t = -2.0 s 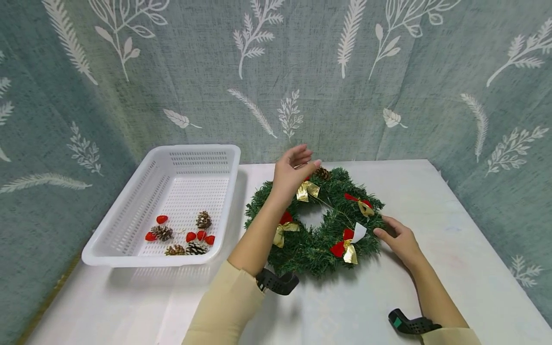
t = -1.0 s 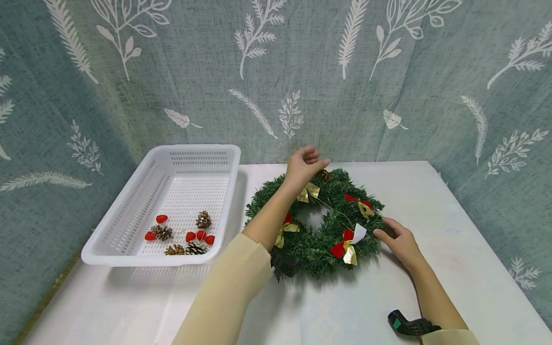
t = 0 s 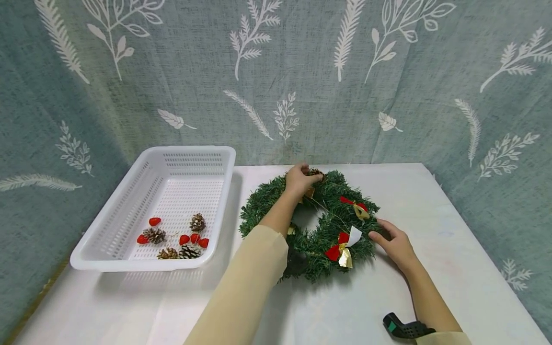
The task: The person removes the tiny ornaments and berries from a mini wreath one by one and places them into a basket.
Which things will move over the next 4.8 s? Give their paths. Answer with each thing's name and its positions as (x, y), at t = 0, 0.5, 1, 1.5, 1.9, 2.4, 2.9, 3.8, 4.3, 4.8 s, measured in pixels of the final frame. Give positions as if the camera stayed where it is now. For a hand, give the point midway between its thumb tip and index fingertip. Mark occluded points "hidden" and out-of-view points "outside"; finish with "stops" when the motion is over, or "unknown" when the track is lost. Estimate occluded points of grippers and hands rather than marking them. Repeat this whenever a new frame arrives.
brown pine cone: (316, 174) (316, 175) (316, 175) (316, 173) (317, 169) (324, 165) (327, 166) (324, 165) (308, 172) (292, 176)
left hand: (308, 170) (310, 173) (310, 174) (310, 171) (312, 167) (317, 161) (319, 162) (315, 162) (299, 168) (283, 172)

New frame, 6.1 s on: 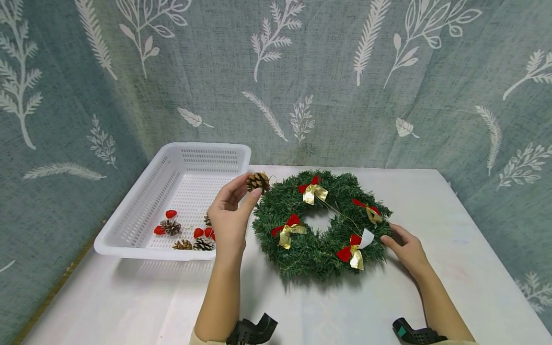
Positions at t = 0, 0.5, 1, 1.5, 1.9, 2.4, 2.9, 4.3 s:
brown pine cone: (258, 182) (235, 180) (220, 180) (207, 180) (198, 182) (193, 187) (194, 191) hidden
left hand: (247, 183) (224, 181) (209, 180) (196, 180) (187, 181) (183, 185) stops

